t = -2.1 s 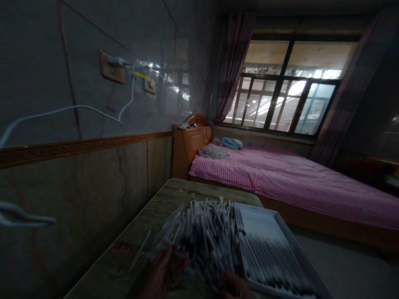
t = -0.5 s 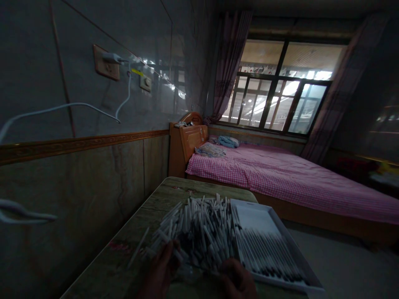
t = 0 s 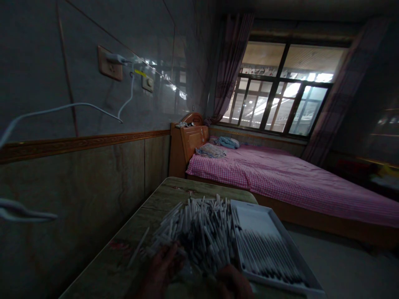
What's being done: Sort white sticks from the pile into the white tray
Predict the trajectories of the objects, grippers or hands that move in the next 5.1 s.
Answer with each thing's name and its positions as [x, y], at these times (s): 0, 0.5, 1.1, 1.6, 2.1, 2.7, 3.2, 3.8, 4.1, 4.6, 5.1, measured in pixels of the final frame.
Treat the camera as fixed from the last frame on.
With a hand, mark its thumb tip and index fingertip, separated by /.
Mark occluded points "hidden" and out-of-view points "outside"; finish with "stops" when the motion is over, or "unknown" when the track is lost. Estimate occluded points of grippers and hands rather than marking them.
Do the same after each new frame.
white pen-like stick: [203, 272] [187, 259] [183, 251] [185, 253] [180, 250] [181, 250] [184, 252] stops
left hand: [184, 247]/[177, 246] [194, 266]/[193, 267] [189, 258]/[187, 254] [191, 258]/[190, 257] [193, 256]/[188, 253] [192, 256]/[188, 254] [192, 257]/[190, 255] stops

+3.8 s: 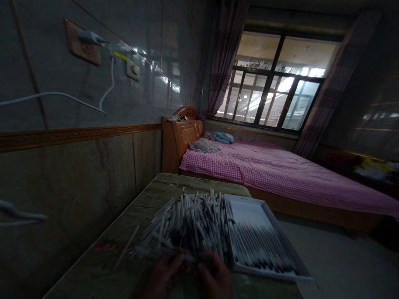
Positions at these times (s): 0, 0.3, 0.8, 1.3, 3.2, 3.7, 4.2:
white pen-like stick: [176, 250] [177, 252] [175, 252] [176, 253] [177, 263] [175, 264] [223, 256]
left hand: [184, 254]/[181, 253] [183, 254]/[181, 253] [183, 254]/[181, 253] [184, 256]/[182, 254] [187, 266]/[186, 267] [191, 270]/[187, 273] [178, 257]/[173, 255]

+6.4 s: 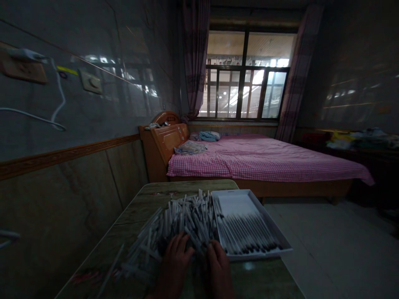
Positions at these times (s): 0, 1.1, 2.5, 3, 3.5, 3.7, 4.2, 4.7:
white pen-like stick: [208, 243] [175, 261] hidden [222, 206] [219, 204] stops
left hand: [185, 253]/[193, 252] [159, 245]/[158, 242] [158, 244]/[164, 235] unknown

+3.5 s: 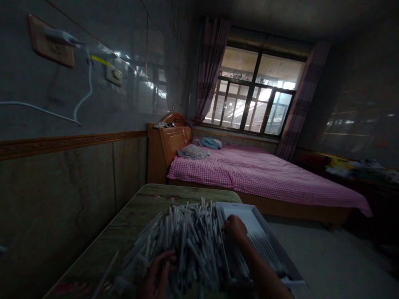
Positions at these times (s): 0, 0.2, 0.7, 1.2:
right hand: [224, 221]/[227, 222] [227, 222]/[225, 222] [180, 259]/[182, 261] [186, 271]/[184, 274]

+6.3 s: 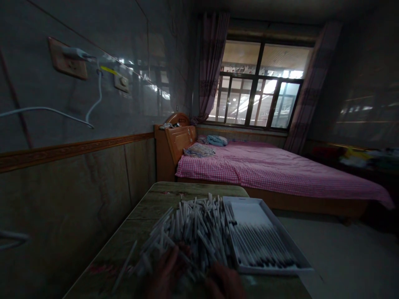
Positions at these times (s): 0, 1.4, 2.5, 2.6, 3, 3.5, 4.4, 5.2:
white pen-like stick: [190, 265] [177, 250] [176, 247] [177, 247] [181, 255] [183, 256] [183, 259] [183, 262]
left hand: [182, 250]/[180, 246] [184, 254]/[185, 250] [181, 250]/[181, 245] [183, 251]/[182, 246] [193, 257]/[189, 253] [193, 258]/[188, 254] [194, 260]/[190, 259] [195, 263]/[193, 263]
right hand: [209, 282]/[208, 285] [212, 281]/[206, 280] [200, 280]/[194, 281] [203, 276]/[197, 276] [207, 267]/[203, 265] [206, 268]/[202, 267] [207, 269]/[203, 270] [207, 271]/[202, 275]

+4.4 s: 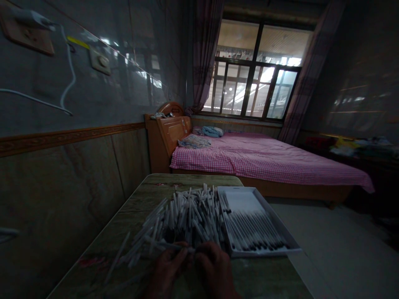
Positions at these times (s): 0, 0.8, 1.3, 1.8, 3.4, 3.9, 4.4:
white pen-like stick: [177, 248] [177, 250] [179, 251] [177, 250] [206, 243] stops
left hand: [188, 248]/[185, 247] [189, 251]/[188, 251] [191, 254]/[190, 254] [190, 253]/[190, 254] [184, 246]/[181, 239] [188, 254]/[194, 255] [188, 250]/[194, 251]

